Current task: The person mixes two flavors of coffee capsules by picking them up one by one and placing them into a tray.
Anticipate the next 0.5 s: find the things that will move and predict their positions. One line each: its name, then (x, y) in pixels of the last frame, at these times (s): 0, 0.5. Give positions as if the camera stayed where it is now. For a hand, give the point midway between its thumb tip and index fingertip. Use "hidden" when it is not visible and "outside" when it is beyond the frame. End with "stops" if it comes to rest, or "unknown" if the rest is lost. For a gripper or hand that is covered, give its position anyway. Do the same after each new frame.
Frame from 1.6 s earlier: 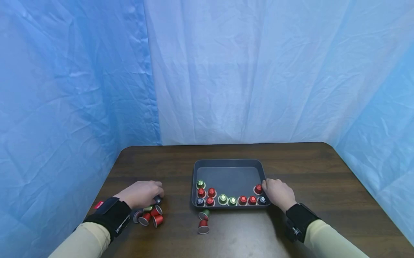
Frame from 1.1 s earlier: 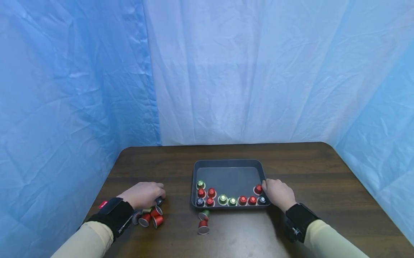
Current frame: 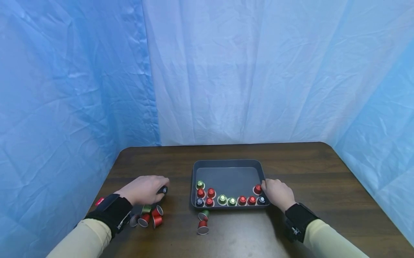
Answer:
dark blue coffee capsule: (163, 190) (172, 185)
left hand: (165, 192) (174, 187)

